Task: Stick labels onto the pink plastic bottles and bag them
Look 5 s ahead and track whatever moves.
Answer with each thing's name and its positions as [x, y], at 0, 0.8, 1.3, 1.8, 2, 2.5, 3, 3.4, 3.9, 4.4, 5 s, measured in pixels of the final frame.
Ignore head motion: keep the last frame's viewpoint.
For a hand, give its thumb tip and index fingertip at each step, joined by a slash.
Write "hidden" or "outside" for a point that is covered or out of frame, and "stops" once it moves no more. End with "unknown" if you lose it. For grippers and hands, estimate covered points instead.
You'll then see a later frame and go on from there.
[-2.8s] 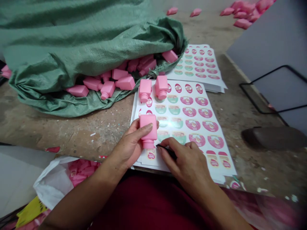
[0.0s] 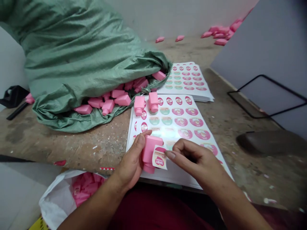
pink plastic bottle: [151, 153] [154, 155] [142, 166] hidden hidden hidden hidden hidden hidden hidden hidden
pink plastic bottle: [108, 107] [108, 107] [108, 107] [108, 107] [109, 104] [127, 124] [136, 128] [136, 128] [134, 127] [144, 144] [153, 149]
black pen-like peeling tool: [173, 161] [179, 153] [179, 155] [165, 155] [160, 156] [162, 145] [159, 142] [159, 141] [156, 142] hidden hidden
pink and cream label: [160, 158] [157, 155] [144, 164] hidden hidden hidden hidden hidden hidden hidden hidden
pink and cream label: hidden hidden hidden [144, 144] [144, 144] [144, 144] [144, 144] [144, 144] [143, 144] [153, 150] [156, 147]
left hand: [144, 132]/[152, 131] [164, 152]/[156, 138] [148, 167]/[143, 148] [104, 117]/[104, 111] [113, 108]/[111, 100] [129, 118]/[131, 114] [141, 126]/[140, 118] [141, 125]/[140, 119] [137, 122]/[140, 119] [140, 125]/[146, 125] [153, 133]/[154, 130]
right hand: [165, 150]/[178, 161] [166, 147]/[174, 155] [165, 150]/[171, 152] unknown

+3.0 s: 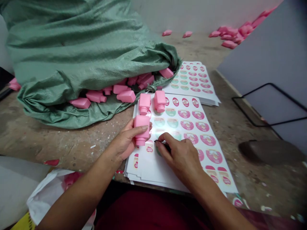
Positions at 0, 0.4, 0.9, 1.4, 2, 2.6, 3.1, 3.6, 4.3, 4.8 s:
pink plastic bottle: [141, 129] [141, 129] [139, 128] [152, 148] [163, 156] [166, 162] [176, 174] [189, 192] [185, 181] [181, 177]
black pen-like peeling tool: [165, 145] [164, 144] [162, 145] hidden hidden [196, 150] [193, 171] [220, 192] [220, 179] [207, 173]
pink and cream label: [150, 148] [150, 148] [148, 147] [165, 157] [167, 155] [168, 159] [179, 176] [197, 197] [205, 188] [191, 182]
left hand: [148, 127]/[146, 118] [147, 126]/[146, 119] [143, 122]/[146, 118] [149, 127]/[153, 126] [166, 139]/[162, 132] [174, 156]/[165, 142] [181, 162]/[167, 145] [195, 180]/[180, 155] [181, 163]/[178, 151] [171, 155]/[176, 149]
right hand: [159, 141]/[160, 144] [157, 141]/[159, 144] [154, 141]/[161, 147] [170, 146]/[178, 156] [171, 144]/[177, 153] [185, 150]/[184, 149] [191, 172]/[180, 167] [198, 185]/[196, 188] [199, 179]/[198, 171] [192, 171]/[196, 153]

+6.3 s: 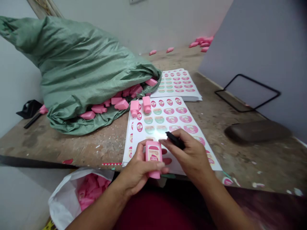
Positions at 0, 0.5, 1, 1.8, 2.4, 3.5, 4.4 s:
pink plastic bottle: [153, 158] [77, 192] hidden hidden hidden hidden hidden
pink plastic bottle: [88, 115] [88, 115] [109, 120] [167, 132] [165, 131] [166, 132] [170, 136]
black pen-like peeling tool: [175, 140] hidden hidden [193, 157] [187, 157] [190, 157] hidden
pink and cream label: [153, 155] [75, 200] hidden hidden hidden hidden hidden
left hand: [165, 160]/[154, 142] [85, 179]/[89, 163] unknown

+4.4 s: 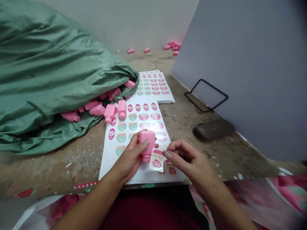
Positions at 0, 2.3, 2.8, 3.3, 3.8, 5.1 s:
pink plastic bottle: [110, 113] [115, 115] [151, 147] stops
left hand: [151, 139]/[149, 133] [122, 118]/[117, 106] [161, 146]/[155, 139] stops
right hand: [163, 151]/[169, 154] [172, 162]/[170, 162] [170, 161]/[168, 163] [169, 160]/[169, 163] stops

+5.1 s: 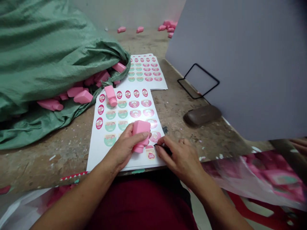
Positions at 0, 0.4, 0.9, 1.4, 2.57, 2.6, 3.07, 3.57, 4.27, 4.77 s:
pink plastic bottle: [141, 135] [140, 135] [139, 134] [140, 135] [141, 137] [142, 138] [144, 144] [143, 144] [140, 151] [49, 211]
black pen-like peeling tool: [165, 149] [165, 149] [164, 151] hidden hidden hidden hidden [169, 139] [162, 134] [168, 140]
pink and cream label: [151, 153] [151, 153] [151, 153] [151, 153] [153, 148] [152, 147] [148, 144] [146, 144] [143, 149] hidden
left hand: [149, 132]/[146, 125] [149, 132]/[146, 125] [144, 128]/[143, 124] [144, 129]/[142, 124] [142, 124]/[141, 121] [141, 124]/[142, 121] [135, 125]/[145, 125] [151, 140]/[144, 126] [155, 159]/[144, 134] [61, 206]/[69, 181]
right hand: [158, 145]/[159, 147] [160, 145]/[159, 148] [158, 147]/[159, 149] [163, 141]/[169, 148] [158, 137]/[165, 143] [157, 136]/[165, 143] [152, 135]/[159, 141] [153, 135]/[158, 141] [148, 133]/[152, 129] unknown

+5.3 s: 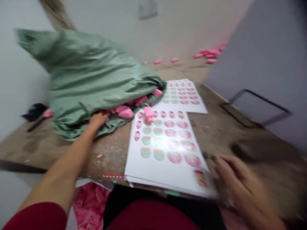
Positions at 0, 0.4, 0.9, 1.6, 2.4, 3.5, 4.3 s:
pink plastic bottle: [105, 117] [106, 120] [192, 152] [190, 151] [196, 152] [196, 186] [189, 160]
black pen-like peeling tool: [222, 177] [227, 183] [230, 186] [222, 179] [223, 179] [225, 180] [222, 197]
left hand: [112, 115]/[107, 113] [116, 123]/[108, 114] [206, 152]/[200, 146] [197, 146]/[198, 144] [204, 150]/[200, 145] [193, 196]/[203, 180] [202, 170]/[190, 162]

